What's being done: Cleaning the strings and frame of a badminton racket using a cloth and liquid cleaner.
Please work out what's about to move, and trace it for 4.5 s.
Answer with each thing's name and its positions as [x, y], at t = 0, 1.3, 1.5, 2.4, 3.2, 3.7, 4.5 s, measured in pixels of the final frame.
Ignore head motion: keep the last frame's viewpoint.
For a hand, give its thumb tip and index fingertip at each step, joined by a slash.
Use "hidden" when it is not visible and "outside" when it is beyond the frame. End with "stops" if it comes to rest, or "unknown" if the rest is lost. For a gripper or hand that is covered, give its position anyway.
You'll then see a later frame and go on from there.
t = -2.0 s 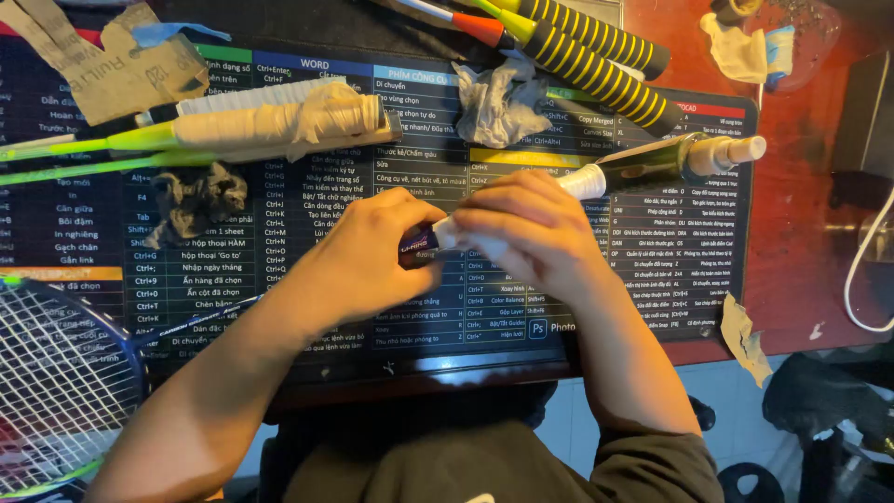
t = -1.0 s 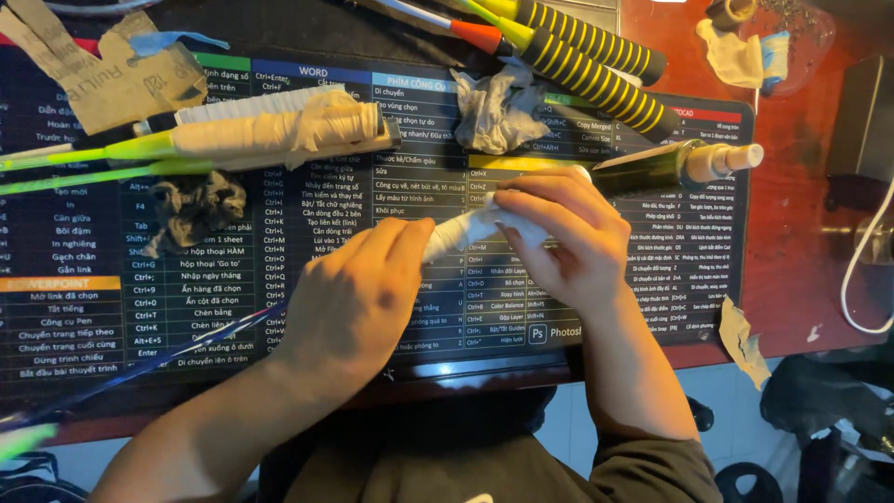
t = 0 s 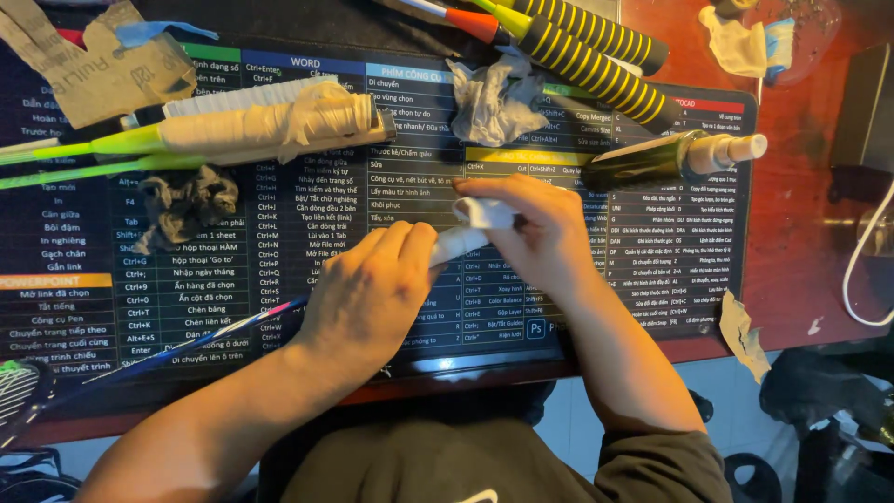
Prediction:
blue badminton racket with white grip: [189, 344] [189, 368] [185, 370] [189, 367] [190, 358] [187, 353] [148, 347]
white cleaning wipe: [485, 214] [475, 269] [470, 257] [493, 226] [480, 253] [518, 220] [499, 232]
left hand: [435, 268]/[422, 249] [429, 271]/[412, 257] [432, 275]/[414, 259] [442, 275]/[410, 262] [439, 266]/[409, 263] [441, 262]/[404, 264] [424, 263]/[387, 267]
right hand: [474, 218]/[463, 184] [452, 276]/[437, 241] [449, 260]/[439, 233] [478, 206]/[478, 191] [482, 255]/[465, 234] [513, 219]/[494, 194] [502, 240]/[475, 203]

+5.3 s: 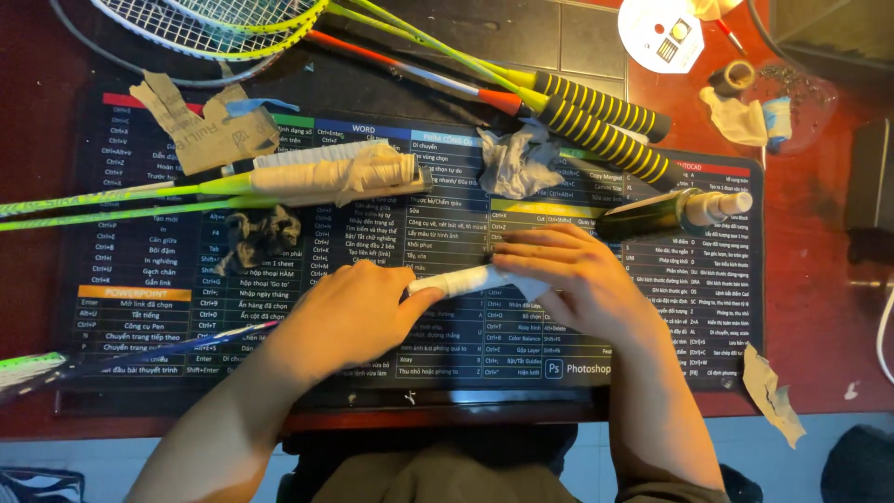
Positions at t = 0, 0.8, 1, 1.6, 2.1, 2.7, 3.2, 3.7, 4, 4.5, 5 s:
blue badminton racket with white grip: [189, 342] [183, 342] [189, 344] [200, 348] [193, 335] [201, 294] [212, 305] [209, 311] [210, 307] [214, 313] [218, 312]
white cleaning wipe: [527, 284] [525, 276] [544, 262] [505, 266] [497, 283] [514, 258] [468, 286] [475, 284] [471, 269] [483, 278] [490, 271]
left hand: [437, 293]/[406, 300] [441, 295]/[406, 296] [442, 303]/[405, 301] [445, 312]/[405, 306] [439, 324]/[405, 305] [429, 288]/[414, 225] [433, 287]/[423, 266] [437, 285]/[426, 272] [438, 284]/[432, 253] [440, 293]/[433, 253] [444, 290]/[435, 254]
right hand: [525, 287]/[496, 257] [516, 275]/[499, 250] [529, 261]/[519, 234] [505, 273]/[491, 248] [499, 288]/[474, 264] [501, 253]/[495, 222] [465, 281]/[452, 256] [466, 284]/[452, 259] [466, 268]/[459, 246] [466, 277]/[462, 257] [468, 274]/[466, 254]

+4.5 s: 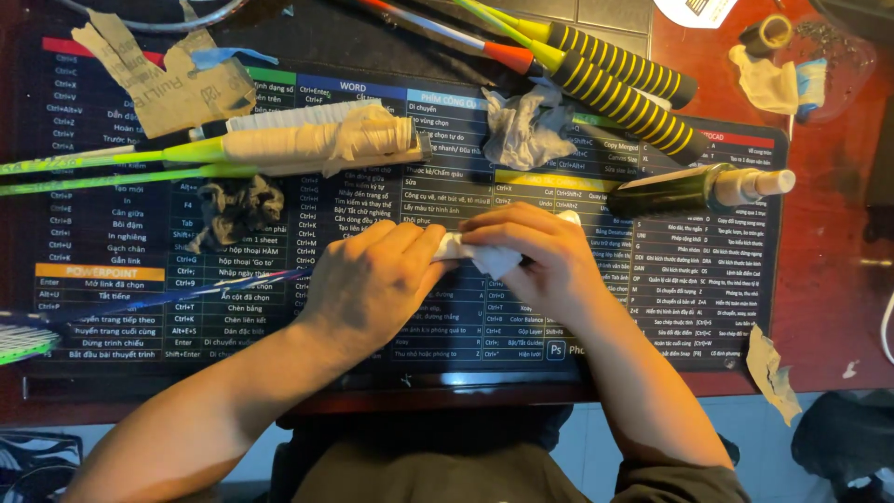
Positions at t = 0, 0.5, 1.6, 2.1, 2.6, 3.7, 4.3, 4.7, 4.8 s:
blue badminton racket with white grip: [193, 292] [197, 292] [197, 298] [196, 304] [198, 290] [195, 286] [191, 282] [194, 267] [194, 265]
white cleaning wipe: [493, 258] [501, 251] [497, 232] [496, 229] [510, 251] [494, 262] [466, 246] [493, 323] [493, 318]
left hand: [445, 273]/[438, 228] [449, 270]/[440, 229] [449, 277]/[442, 232] [446, 282]/[442, 237] [442, 300]/[446, 248] [452, 328]/[449, 282] [441, 315]/[434, 275] [439, 308]/[446, 264] [439, 305]/[448, 266]
right hand: [475, 256]/[471, 235] [477, 254]/[476, 232] [488, 236]/[481, 207] [495, 242]/[484, 204] [510, 239]/[504, 225] [513, 241]/[504, 234] [500, 315]/[494, 293] [481, 301]/[469, 270] [490, 292]/[478, 275]

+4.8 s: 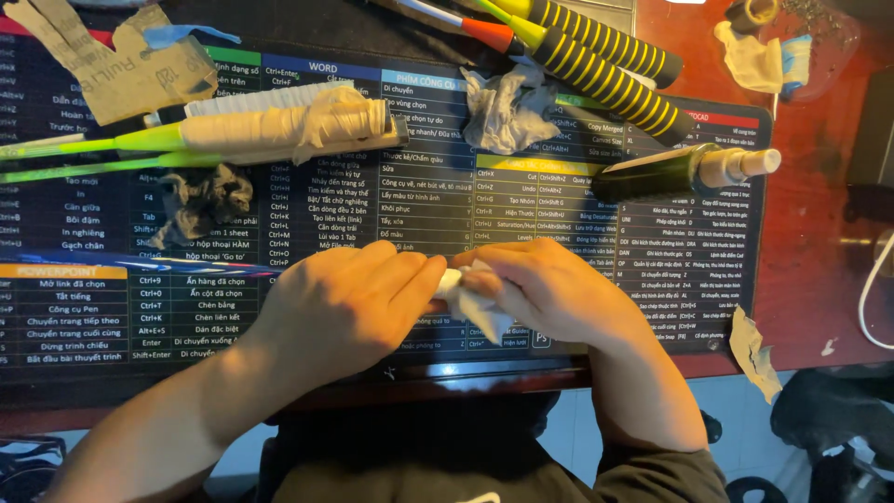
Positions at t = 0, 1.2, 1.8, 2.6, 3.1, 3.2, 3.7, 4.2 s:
blue badminton racket with white grip: [161, 265] [132, 291] [120, 243] [119, 226] [80, 255] [71, 262] [69, 259] [78, 253]
white cleaning wipe: [482, 310] [478, 285] [510, 322] [482, 311] [482, 301] [480, 298] [504, 295] [531, 244]
left hand: [425, 300]/[434, 259] [421, 300]/[385, 274] [406, 310]/[437, 279] [398, 294]/[418, 270] [402, 296]/[395, 251] [405, 293]/[392, 251] [403, 298]/[371, 257] [389, 308]/[400, 252]
right hand: [478, 284]/[466, 266] [489, 277]/[476, 253] [505, 355]/[481, 324] [469, 333]/[470, 294] [481, 284]/[466, 250] [481, 282]/[461, 241] [476, 297]/[458, 243] [518, 248]/[516, 197]

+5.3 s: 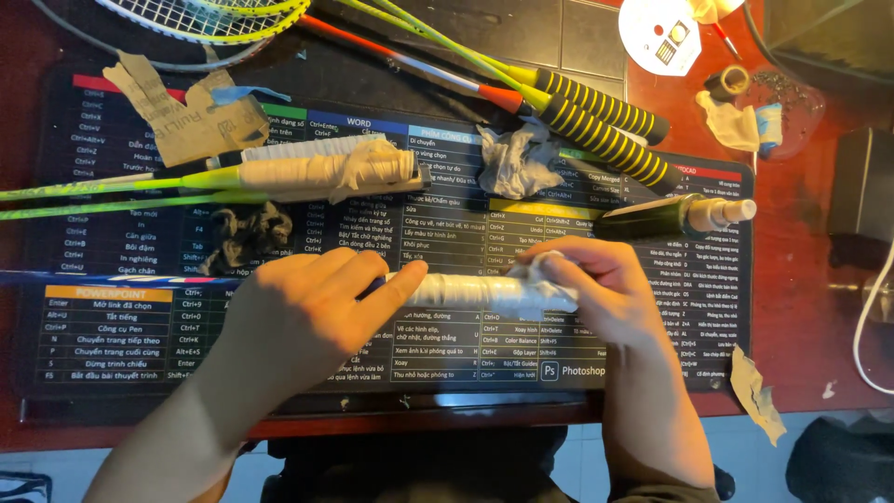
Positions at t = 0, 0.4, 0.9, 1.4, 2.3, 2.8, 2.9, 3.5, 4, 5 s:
blue badminton racket with white grip: [140, 281] [135, 277] [136, 279] [136, 268] [151, 279] [149, 287] [153, 286] [175, 319] [182, 332] [194, 325]
white cleaning wipe: [550, 279] [556, 303] [549, 272] [534, 269] [484, 309] [516, 274] [495, 281] [482, 267] [485, 266] [478, 278]
left hand: [374, 297]/[415, 265] [372, 293]/[411, 263] [373, 288]/[409, 259] [375, 294]/[416, 265] [397, 298]/[430, 258] [393, 296]/[406, 256] [402, 301]/[410, 264] [415, 300]/[409, 264] [430, 299]/[412, 278] [427, 296]/[417, 268]
right hand: [550, 263]/[528, 258] [553, 298]/[537, 274] [556, 285]/[558, 252] [538, 272]/[526, 251] [474, 336]/[460, 276] [531, 282]/[513, 254] [509, 293]/[491, 261] [481, 277]/[475, 258] [484, 273]/[480, 256] [454, 284]/[457, 264]

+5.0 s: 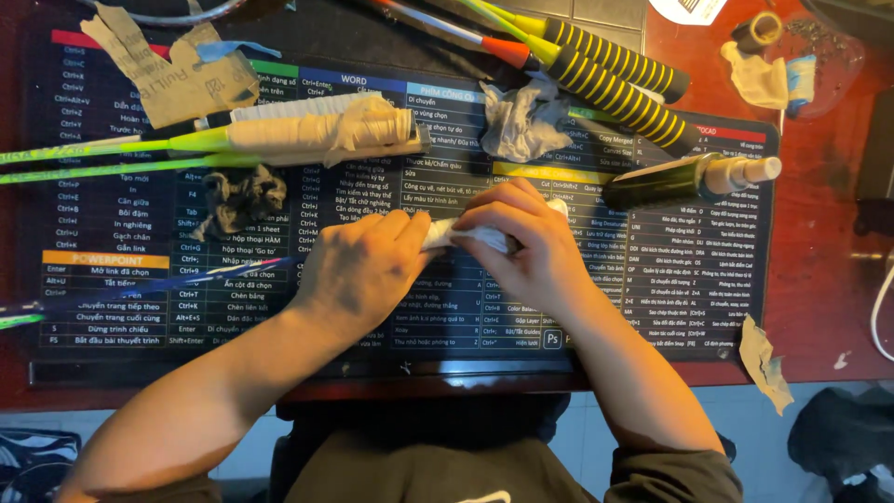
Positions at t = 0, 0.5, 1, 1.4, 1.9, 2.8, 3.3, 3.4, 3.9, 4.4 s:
blue badminton racket with white grip: [196, 277] [195, 282] [198, 278] [176, 256] [374, 51] [516, 67] [588, 114] [595, 110] [568, 143] [563, 147]
white cleaning wipe: [485, 239] [492, 239] [478, 228] [469, 246] [499, 277] [494, 238] [545, 217] [550, 211] [562, 157] [613, 13]
left hand: [431, 258]/[422, 229] [431, 263]/[422, 231] [436, 256]/[424, 232] [433, 274]/[426, 199] [451, 251]/[422, 219] [483, 299]/[483, 271] [492, 347]/[499, 321] [492, 353]/[504, 328] [484, 357]/[477, 337] [482, 357]/[471, 340]
right hand: [460, 245]/[463, 224] [470, 250]/[472, 230] [449, 229]/[460, 212] [450, 268]/[449, 215] [501, 227]/[467, 209] [508, 229]/[466, 177] [562, 209]/[545, 144] [569, 204]/[551, 138] [596, 137]/[563, 85] outside

